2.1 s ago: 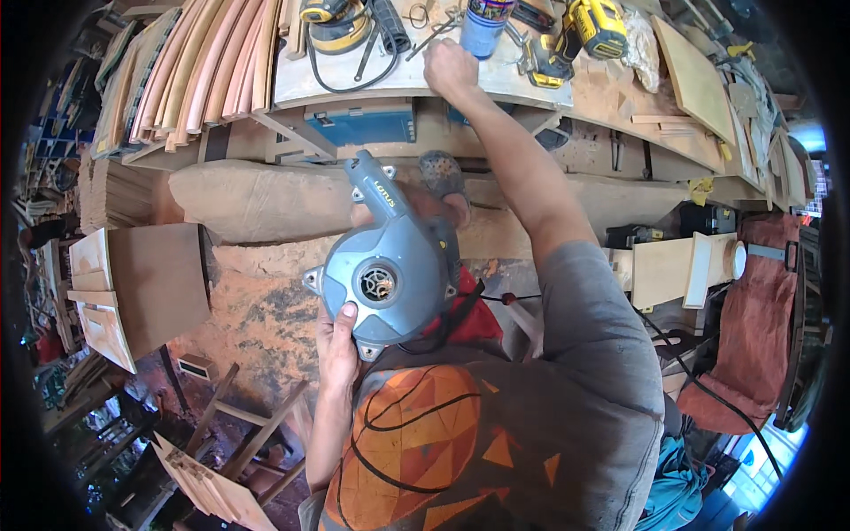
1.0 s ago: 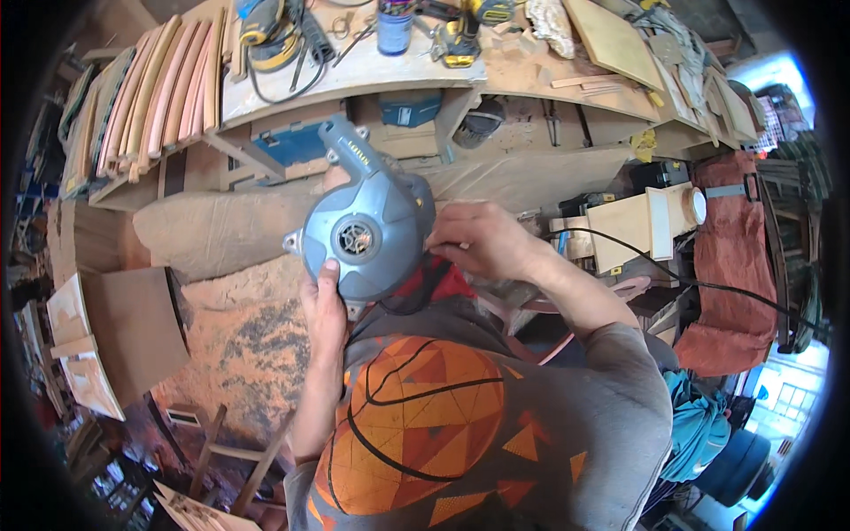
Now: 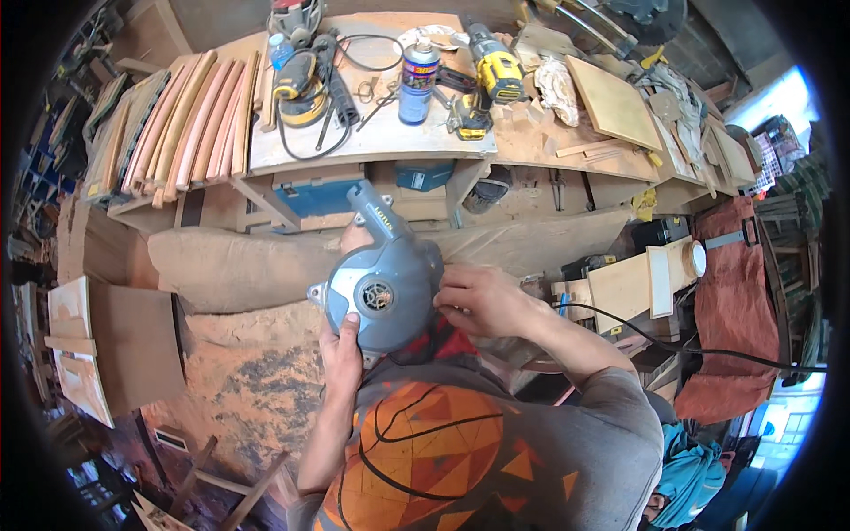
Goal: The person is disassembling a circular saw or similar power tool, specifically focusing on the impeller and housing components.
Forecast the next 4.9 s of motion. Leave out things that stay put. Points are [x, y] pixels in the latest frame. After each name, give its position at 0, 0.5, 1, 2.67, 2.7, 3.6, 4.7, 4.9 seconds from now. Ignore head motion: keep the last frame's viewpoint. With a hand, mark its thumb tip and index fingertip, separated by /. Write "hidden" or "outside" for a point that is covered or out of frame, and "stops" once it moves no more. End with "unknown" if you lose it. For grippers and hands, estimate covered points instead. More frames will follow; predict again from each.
gray Lotus electric blower: [382, 283] [381, 281] [373, 287] [422, 291] [422, 293] [433, 296] stops
yellow DeWalt cordless drill: [490, 76] [490, 76] [490, 76] [660, 217] [650, 227] [468, 424] [437, 426] [444, 428]
left hand: [349, 312]/[351, 303] [350, 310]/[350, 294] [342, 315]/[341, 301] [392, 300]/[374, 274] [395, 301]/[377, 272] [413, 299]/[401, 268] [426, 301]/[408, 263] [431, 300]/[411, 262]
right hand: [449, 312]/[446, 304] [443, 306]/[448, 296] [434, 305]/[439, 294] [644, 231]/[641, 208] [635, 248]/[636, 221] [557, 391]/[539, 333] [538, 384]/[505, 321] [532, 380]/[498, 318]

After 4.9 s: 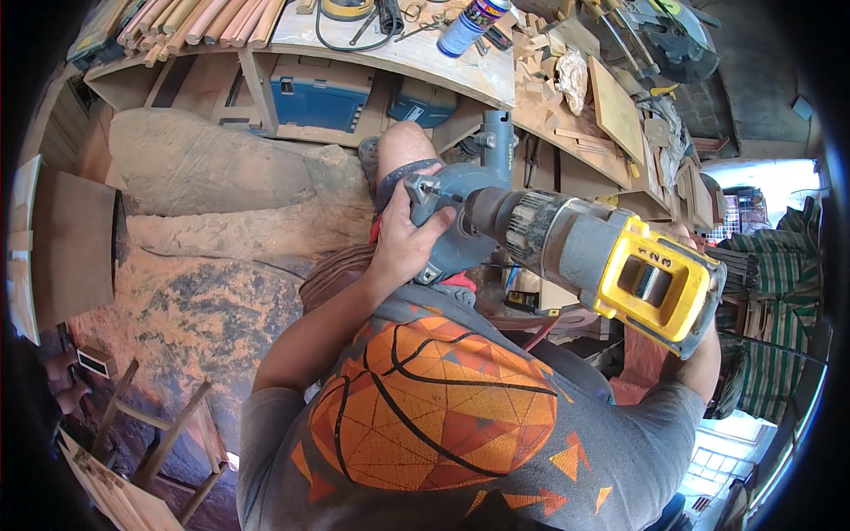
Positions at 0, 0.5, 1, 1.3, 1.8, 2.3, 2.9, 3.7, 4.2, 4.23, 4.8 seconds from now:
yellow DeWalt cordless drill: [611, 263] [607, 260] [598, 268] [600, 270] [594, 253] [584, 268] [642, 284] [580, 350] [568, 355] [567, 355] [560, 341]
left hand: [453, 209]/[436, 169] [457, 214]/[437, 170] [456, 215]/[436, 170] [459, 217]/[439, 172] [458, 217]/[438, 174] [455, 208]/[439, 166] [441, 191]/[431, 162] [427, 183]/[423, 165] [430, 186]/[425, 169] stops
right hand: [586, 282]/[569, 214] [611, 257]/[593, 199] [614, 296]/[604, 249] [618, 301]/[613, 256] [609, 289]/[609, 244] [599, 256]/[572, 197] [641, 284]/[632, 224] [591, 326]/[567, 287] [587, 328]/[560, 279] [587, 328]/[560, 279] [584, 321]/[551, 267]

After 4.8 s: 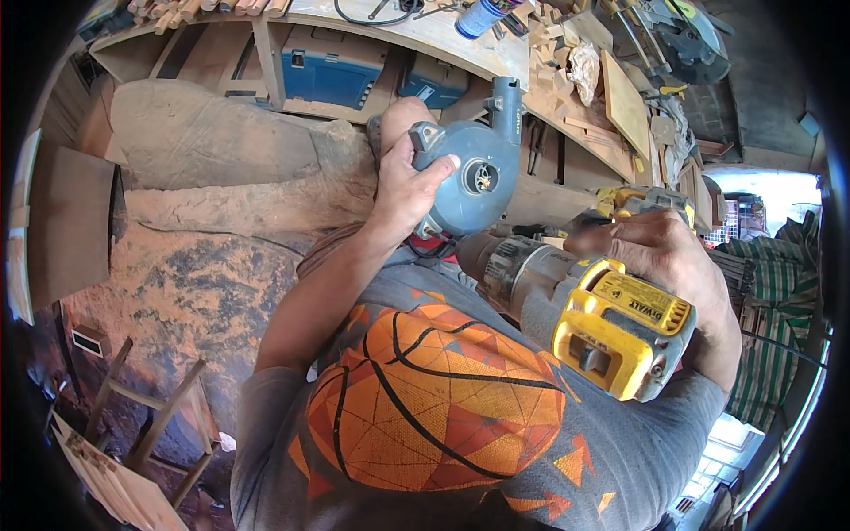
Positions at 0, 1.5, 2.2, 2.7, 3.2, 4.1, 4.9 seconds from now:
gray Lotus electric blower: [471, 173] [483, 164] [493, 163] [465, 178] [422, 183] [441, 184] [442, 182]
yellow DeWalt cordless drill: [595, 308] [598, 288] [595, 275] [655, 301] [621, 323] [619, 308] [628, 295]
left hand: [457, 158]/[452, 140] [466, 149]/[461, 138] [477, 147]/[472, 134] [438, 163]/[418, 136] [472, 149]/[430, 95] [496, 147]/[448, 101] [496, 142]/[452, 108]
right hand: [604, 300]/[576, 243] [597, 256]/[568, 216] [597, 244]/[569, 214] [645, 281]/[640, 231] [626, 322]/[620, 284] [624, 318]/[622, 276] [625, 325]/[629, 279]

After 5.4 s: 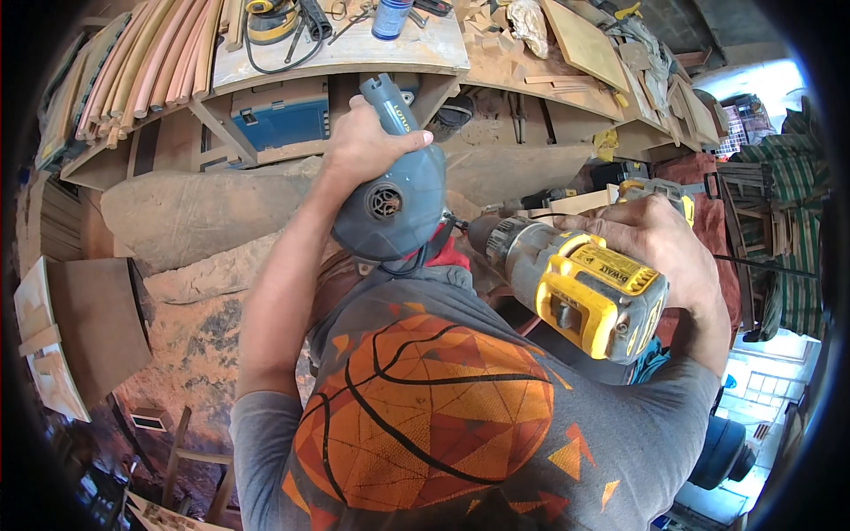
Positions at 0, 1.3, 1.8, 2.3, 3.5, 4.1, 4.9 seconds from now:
gray Lotus electric blower: [392, 194] [395, 193] [372, 211] [349, 215] [370, 180] [357, 185] [351, 197]
yellow DeWalt cordless drill: [590, 279] [563, 260] [645, 103] [507, 18] [469, 7] stops
left hand: [429, 141]/[375, 109] [440, 143]/[384, 109] [387, 142]/[366, 128] [331, 167]/[330, 165] [357, 159]/[344, 154] [348, 159]/[336, 147] [351, 179]/[332, 147]
right hand: [597, 291]/[567, 218] [577, 235]/[537, 197] [626, 120]/[623, 92] [486, 17]/[492, 16] [298, 66]/[311, 34] [329, 32]/[328, 34] [377, 49]/[372, 49]

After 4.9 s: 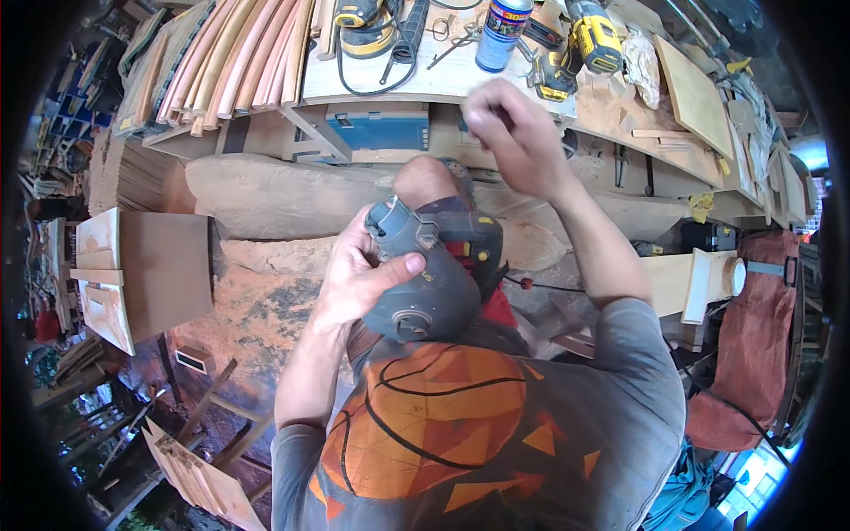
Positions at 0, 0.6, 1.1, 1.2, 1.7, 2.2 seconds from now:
gray Lotus electric blower: [422, 276] [482, 288] [505, 303] [503, 304] [486, 298] [470, 298]
left hand: [425, 260]/[412, 217] [518, 343]/[508, 290] [532, 364]/[534, 316] [525, 367]/[530, 313] [457, 373]/[466, 291] [419, 366]/[422, 311]
right hand: [472, 111]/[467, 108] [597, 282]/[578, 289] [515, 378]/[545, 312] [512, 375]/[538, 314] [452, 354]/[470, 305] [425, 352]/[431, 318]

